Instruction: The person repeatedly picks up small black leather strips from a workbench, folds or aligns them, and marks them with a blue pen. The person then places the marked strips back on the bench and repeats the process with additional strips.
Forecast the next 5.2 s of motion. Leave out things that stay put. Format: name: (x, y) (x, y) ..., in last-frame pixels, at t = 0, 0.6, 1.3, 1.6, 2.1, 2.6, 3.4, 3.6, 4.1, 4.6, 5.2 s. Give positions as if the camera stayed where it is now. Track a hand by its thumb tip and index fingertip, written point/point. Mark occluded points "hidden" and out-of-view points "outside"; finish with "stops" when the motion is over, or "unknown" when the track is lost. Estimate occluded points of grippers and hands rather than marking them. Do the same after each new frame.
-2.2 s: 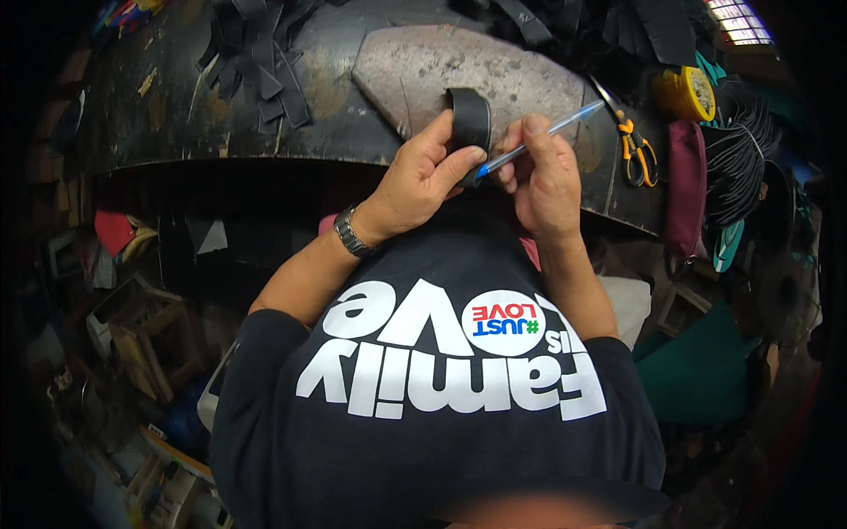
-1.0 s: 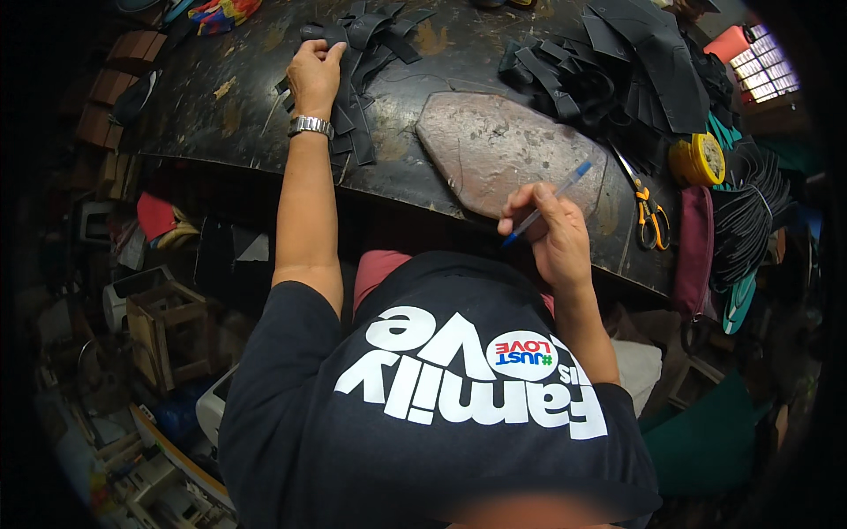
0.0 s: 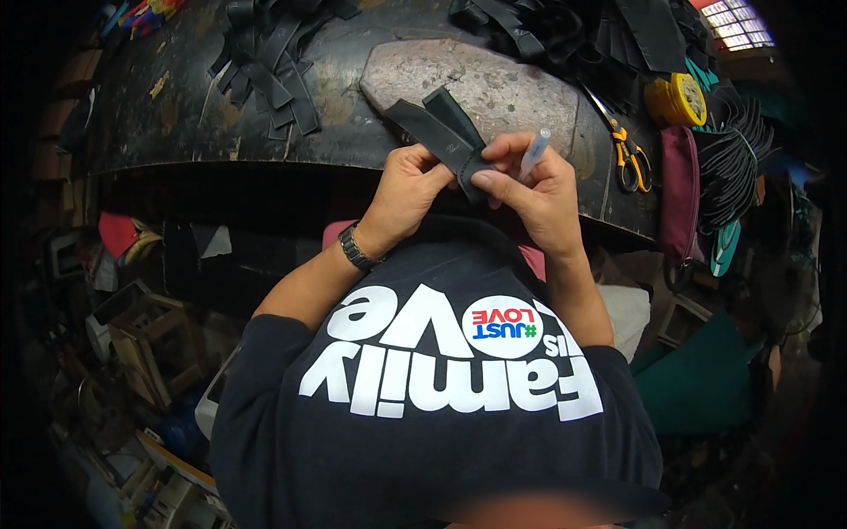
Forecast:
blue ballpoint pen: (532, 159) (505, 182) (521, 210) (517, 214) (510, 218) (509, 225) (485, 223) (490, 212) (563, 163) (544, 155) (592, 164)
black leather strip: (457, 152) (460, 165) (468, 158) (469, 160) (465, 158) (456, 152) (451, 153) (448, 150) (444, 126) (457, 133) (504, 77)
left hand: (459, 158)/(469, 158) (462, 170)/(471, 160) (466, 181)/(482, 170) (467, 187)/(482, 171) (473, 200)/(484, 173) (473, 189)/(481, 172) (468, 184)/(471, 169) (468, 183)/(468, 166) (462, 144)/(464, 118) (471, 161)/(476, 125) (509, 111)/(498, 98)
right hand: (481, 177)/(485, 150) (487, 192)/(499, 176) (495, 191)/(514, 186) (492, 193)/(514, 186) (495, 192)/(513, 187) (489, 197)/(506, 187) (475, 200)/(489, 193) (477, 195)/(495, 186) (535, 156)/(511, 167) (543, 136)/(524, 151) (615, 137)/(596, 169)

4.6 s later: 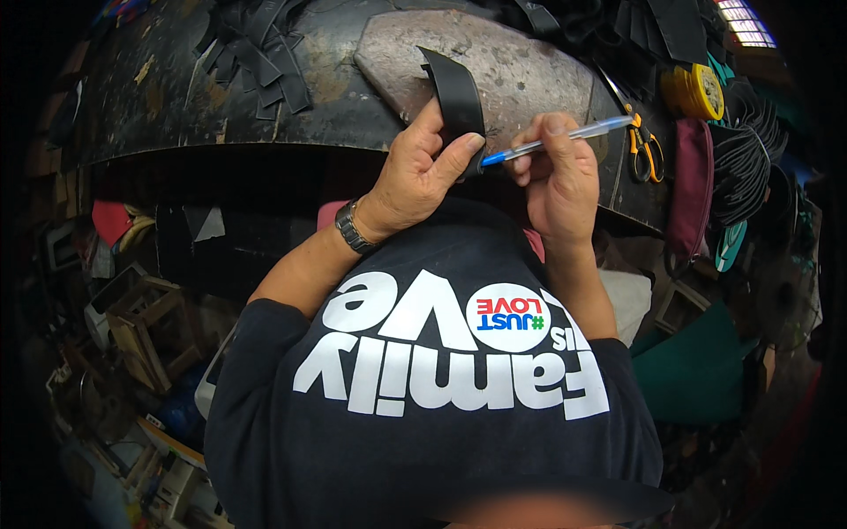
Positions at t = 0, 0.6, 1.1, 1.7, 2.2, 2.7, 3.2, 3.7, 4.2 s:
blue ballpoint pen: (557, 140) (610, 155) (589, 153) (546, 108) (572, 150) (551, 178) (558, 171) (560, 170) (520, 163)
black leather strip: (462, 112) (517, 53) hidden hidden hidden hidden hidden hidden hidden
black leather strip: hidden hidden hidden (518, 87) (485, 129) (465, 134) (463, 139) (458, 142) (452, 132)
left hand: (477, 144)/(483, 103) (521, 91)/(509, 75) outside (491, 101)/(487, 87) (470, 136)/(487, 151) (476, 159)/(490, 142) (476, 162)/(491, 147) (477, 182)/(489, 163) (470, 167)/(475, 146)
right hand: (557, 120)/(535, 134) (636, 128)/(613, 160) (601, 131)/(575, 161) (525, 88)/(521, 98) (508, 154)/(513, 139) (511, 176)/(524, 162) (508, 171)/(523, 165) (505, 173)/(519, 167) (491, 176)/(500, 162)

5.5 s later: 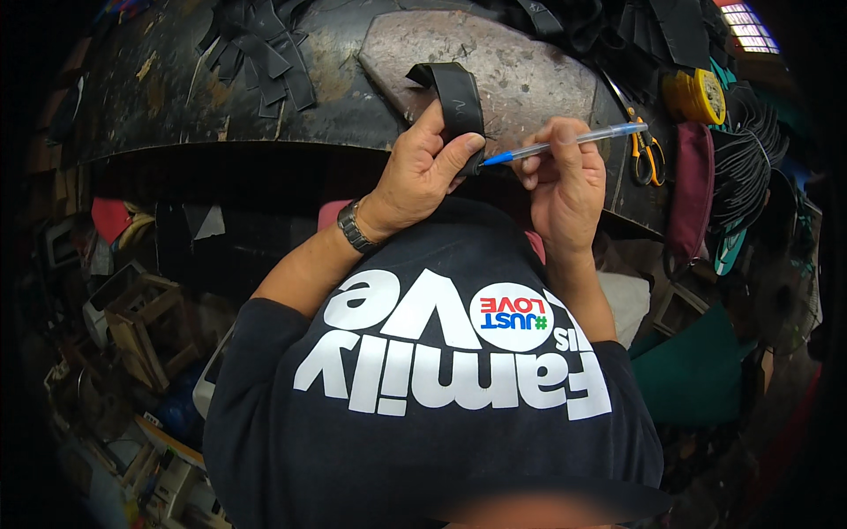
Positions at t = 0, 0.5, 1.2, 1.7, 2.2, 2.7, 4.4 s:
blue ballpoint pen: (562, 144) (548, 136) (572, 156) (552, 133) (563, 127) (483, 123) (548, 167)
black leather strip: (459, 108) (485, 119) outside hidden hidden hidden hidden
black leather strip: hidden hidden hidden outside (489, 113) (483, 108) (488, 137)
left hand: (478, 141)/(482, 115) (492, 155)/(496, 129) outside outside (475, 164)/(486, 151) (460, 175)/(468, 166) (480, 145)/(502, 139)
right hand: (563, 130)/(545, 133) (542, 126)/(528, 145) (576, 141)/(558, 165) (534, 133)/(511, 147) (533, 130)/(528, 126) (502, 136)/(482, 112) (511, 177)/(527, 172)

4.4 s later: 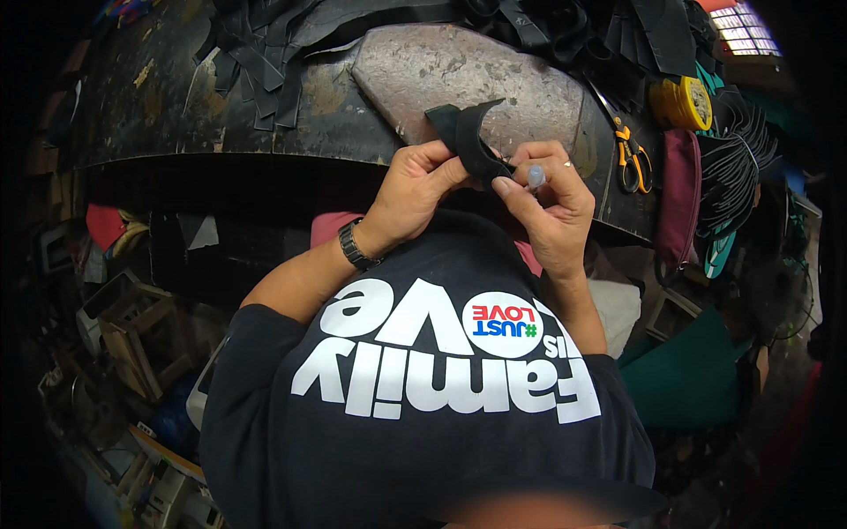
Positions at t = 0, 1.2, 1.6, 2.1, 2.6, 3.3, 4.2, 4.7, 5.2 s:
blue ballpoint pen: (535, 179) (508, 171) (498, 181) (537, 167) (557, 153) (579, 159) (550, 134) (549, 121) (525, 196)
black leather strip: (476, 149) (458, 141) (455, 138) (447, 127) (455, 130) (500, 117) hidden hidden hidden
black leather strip: (364, 22) (364, 22) (364, 22) (364, 22) (364, 22) (364, 22) (391, 13) (500, 116) (460, 178)
left hand: (469, 158)/(491, 152) (473, 171)/(479, 156) (470, 171)/(476, 148) (464, 158)/(470, 136) (466, 155)/(473, 128) (500, 145)/(498, 127) (351, 40)/(343, 27) (469, 131)/(470, 124) (478, 162)/(488, 152)
right hand: (499, 189)/(514, 184) (489, 188)/(499, 175) (479, 195)/(491, 173) (507, 168)/(498, 170) (562, 138)/(536, 146) (595, 133)/(575, 163) (533, 136)/(510, 137) (515, 114)/(521, 114) (495, 199)/(490, 178)

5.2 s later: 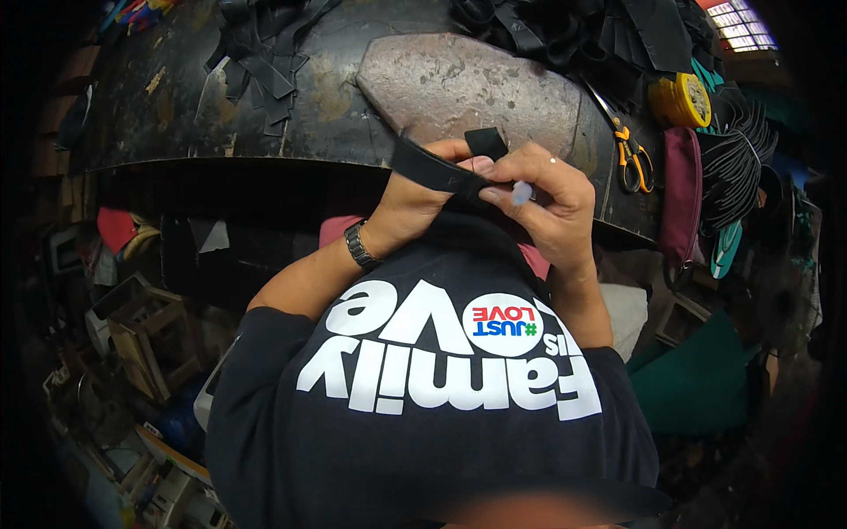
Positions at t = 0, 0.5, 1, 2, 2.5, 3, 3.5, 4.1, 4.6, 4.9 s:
blue ballpoint pen: (521, 194) (541, 198) (549, 207) (508, 237) (497, 247) (491, 240) (481, 189) (507, 167) (548, 156) (566, 157)
black leather strip: (457, 177) (472, 166) (482, 159) (461, 153) (454, 158) (452, 148) (446, 123) (449, 122) (455, 126) (455, 127)
left hand: (477, 164)/(487, 154) (474, 176)/(482, 157) (477, 177)/(489, 162) (477, 193)/(486, 170) (473, 194)/(482, 172) (468, 188)/(477, 175) (464, 155)/(469, 140) (467, 146)/(469, 124) (473, 155)/(477, 130) (473, 152)/(480, 130)
right hand: (493, 198)/(487, 178) (501, 193)/(515, 177) (508, 188)/(524, 181) (492, 196)/(508, 187) (488, 200)/(502, 191) (477, 201)/(494, 192) (468, 190)/(477, 183) (485, 167)/(484, 178) (562, 132)/(529, 151) (576, 132)/(547, 148)

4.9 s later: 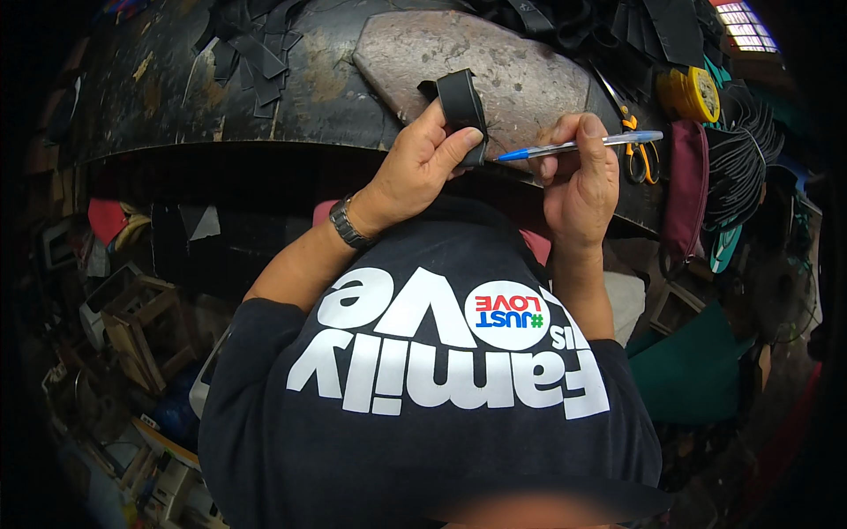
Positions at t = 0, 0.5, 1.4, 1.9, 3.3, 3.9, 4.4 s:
blue ballpoint pen: (577, 145) (546, 138) (548, 142) (556, 151) (533, 137) (571, 101) (472, 94)
black leather strip: (462, 108) (472, 121) (474, 118) outside hidden hidden hidden
black leather strip: hidden hidden hidden hidden outside (481, 103) (457, 117)
left hand: (478, 136)/(485, 112) (480, 151)/(487, 127) (477, 150)/(492, 125) outside outside (454, 184)/(477, 176) (393, 117)/(402, 98)
right hand: (589, 120)/(557, 135) (546, 116)/(515, 140) (551, 118)/(522, 140) (573, 120)/(543, 156) (508, 135)/(493, 152) (534, 106)/(524, 89) (480, 105)/(472, 90)

